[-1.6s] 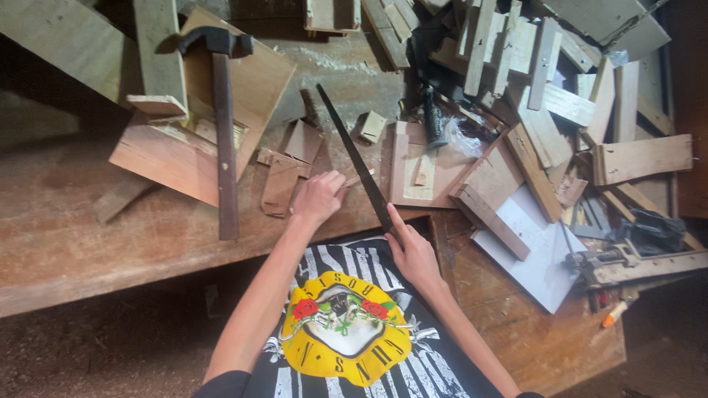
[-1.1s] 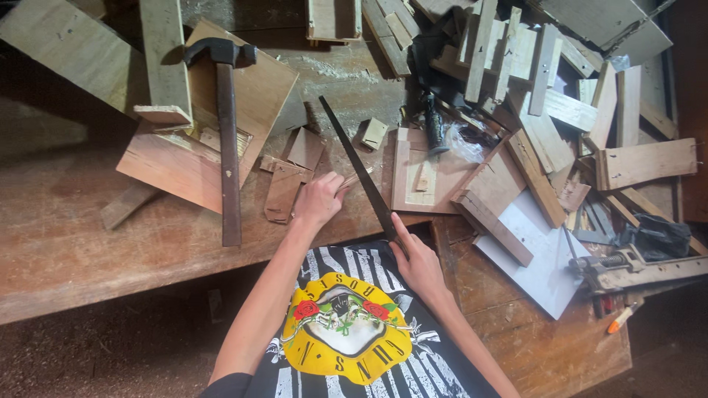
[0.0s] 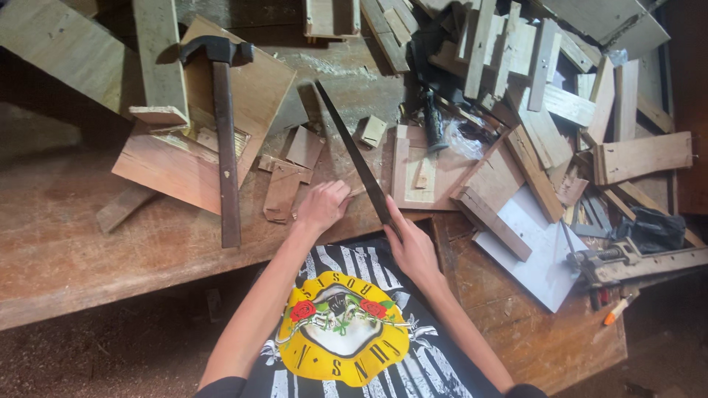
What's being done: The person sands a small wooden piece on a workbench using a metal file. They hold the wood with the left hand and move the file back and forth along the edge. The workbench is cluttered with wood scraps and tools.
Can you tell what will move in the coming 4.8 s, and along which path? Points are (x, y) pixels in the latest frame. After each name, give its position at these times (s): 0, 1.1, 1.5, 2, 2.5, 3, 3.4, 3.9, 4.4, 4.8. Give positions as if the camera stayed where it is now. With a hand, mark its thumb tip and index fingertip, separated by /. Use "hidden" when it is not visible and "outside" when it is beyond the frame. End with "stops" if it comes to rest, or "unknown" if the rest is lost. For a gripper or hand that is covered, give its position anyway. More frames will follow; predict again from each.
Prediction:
long dark tapered saw-like file: (358, 161) (381, 173) (353, 138) (355, 154) (358, 154) (357, 160) (357, 157) (355, 159) (362, 165) (357, 157)
left hand: (352, 199)/(347, 196) (349, 191)/(347, 181) (347, 195)/(345, 184) (345, 192)/(341, 187) stops
right hand: (387, 230)/(391, 195) (404, 244)/(413, 209) (376, 197)/(383, 161) (380, 218)/(384, 181) (383, 223)/(388, 188) (388, 230)/(391, 196) (390, 230)/(393, 195) (389, 230)/(391, 196) (392, 238)/(396, 203) (387, 229)/(392, 194)

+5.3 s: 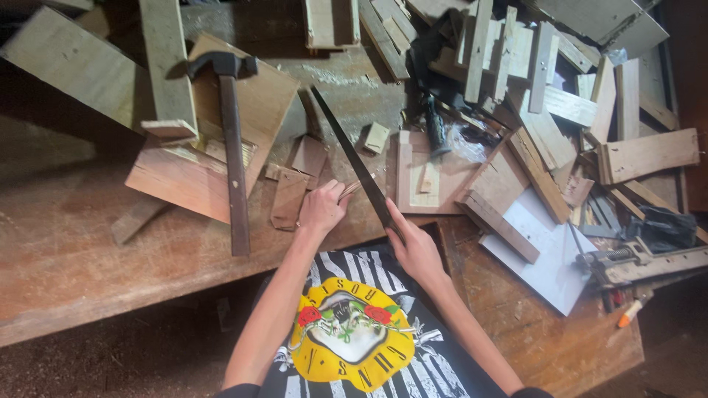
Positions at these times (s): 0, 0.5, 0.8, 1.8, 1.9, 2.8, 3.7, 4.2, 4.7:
long dark tapered saw-like file: (356, 164) (358, 170) (354, 165) (351, 159) (358, 171) (365, 181) (360, 167) stops
right hand: (388, 233)/(389, 199) (390, 239)/(392, 204) (388, 232)/(389, 198) (384, 226)/(385, 191) (391, 239)/(393, 203) (395, 247)/(398, 212) (393, 237)/(395, 202) stops

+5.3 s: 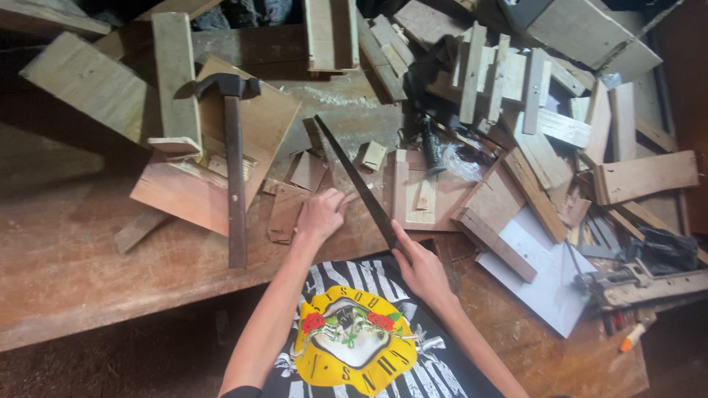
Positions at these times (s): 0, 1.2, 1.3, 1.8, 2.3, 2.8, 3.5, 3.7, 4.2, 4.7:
long dark tapered saw-like file: (361, 187) (366, 197) (365, 189) (362, 169) (346, 165) (343, 165) (345, 169) (349, 165) stops
left hand: (346, 202)/(340, 201) (343, 205)/(337, 201) (342, 206)/(338, 201) (347, 212)/(339, 203) (348, 216)/(340, 211) (348, 212)/(339, 213) (349, 205)/(341, 206) stops
right hand: (391, 250)/(391, 216) (399, 263)/(404, 229) (402, 261)/(407, 227) (393, 238)/(398, 205) (381, 233)/(385, 198) (379, 232)/(383, 196) (380, 233)/(384, 199) (382, 232)/(385, 200) (382, 221)/(380, 189) (387, 221)/(384, 190)

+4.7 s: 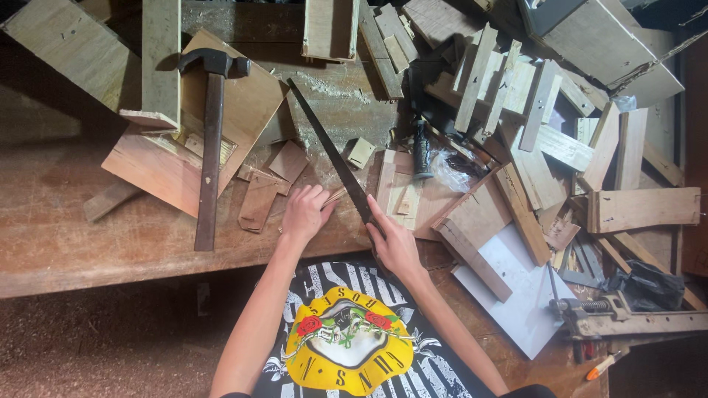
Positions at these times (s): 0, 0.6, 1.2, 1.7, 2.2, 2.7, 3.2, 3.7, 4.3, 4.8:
long dark tapered saw-like file: (336, 160) (332, 157) (339, 175) (336, 166) (344, 182) (346, 174) (349, 176) (353, 179) (354, 181) (352, 173)
small thin plywood piece: (332, 198) (331, 198) (333, 195) (334, 194) (332, 192) (339, 197) (341, 193) (339, 191) (345, 199) (346, 195)
right hand: (369, 229)/(370, 196) (364, 228)/(366, 194) (372, 245)/(373, 211) (370, 238)/(370, 204) (379, 248)/(379, 214) (385, 244)/(383, 212) (387, 244)/(385, 211) (390, 247)/(388, 215) (389, 245)/(387, 212) (384, 241)/(385, 208)

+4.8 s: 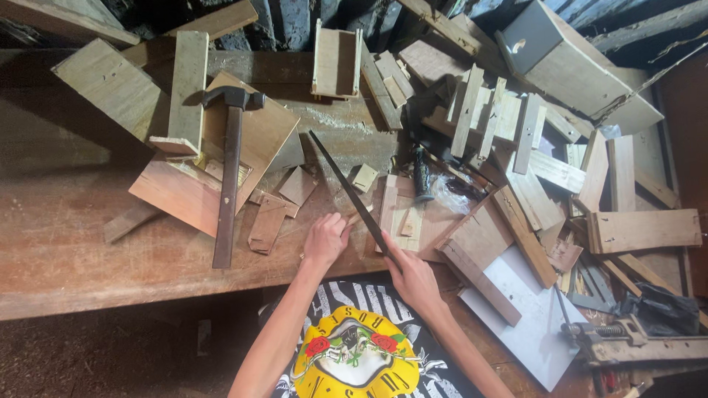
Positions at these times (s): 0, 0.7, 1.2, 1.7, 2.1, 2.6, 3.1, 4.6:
long dark tapered saw-like file: (354, 198) (348, 197) (352, 204) (355, 212) (352, 201) (360, 212) (360, 215) (357, 203)
small thin plywood piece: (350, 221) (338, 211) (336, 211) (340, 219) (339, 215) (339, 210) (337, 208) (348, 223)
left hand: (350, 229)/(343, 230) (339, 219)/(332, 219) (337, 219)/(328, 219) (339, 227)/(333, 226) (342, 220)/(334, 221) (339, 216)/(331, 219) (337, 215)/(331, 213) (352, 225)/(342, 231)
right hand: (386, 264)/(385, 231) (386, 262)/(383, 231) (388, 270)/(384, 237) (393, 279)/(390, 245) (388, 267)/(385, 234) (396, 275)/(391, 241) (396, 277)/(392, 243) (391, 264)/(390, 232)

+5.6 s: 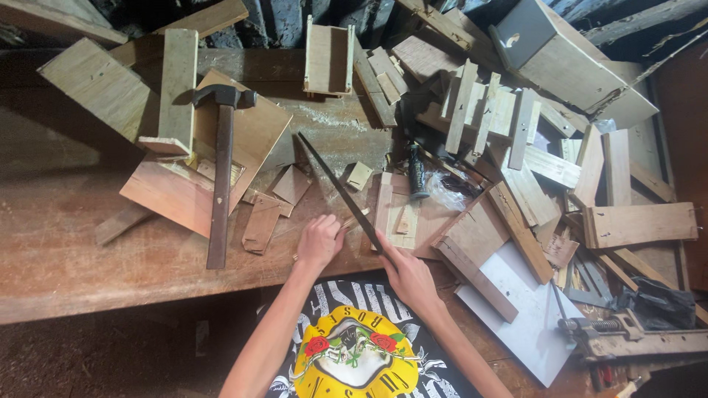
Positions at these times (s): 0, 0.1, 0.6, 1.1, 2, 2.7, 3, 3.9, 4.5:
long dark tapered saw-like file: (348, 201) (344, 194) (345, 198) (359, 214) (351, 202) (353, 204) (352, 199) (382, 187) (376, 183)
small thin plywood piece: (346, 223) (340, 223) (339, 218) (346, 221) (347, 229) (345, 221) (349, 223) (342, 212) (347, 238)
left hand: (343, 230)/(338, 229) (343, 225)/(337, 229) (338, 227)/(332, 228) (343, 228)/(338, 228) (346, 232)/(341, 233) (345, 227)/(339, 227) (346, 228)/(340, 229) (340, 217)/(334, 207) (354, 242)/(343, 225)
right hand: (381, 260)/(379, 228) (378, 255)/(376, 223) (385, 265)/(381, 234) (391, 276)/(388, 244) (385, 266)/(381, 234) (390, 270)/(387, 239) (386, 263)/(384, 232) (419, 278)/(430, 243) (411, 275)/(423, 241)

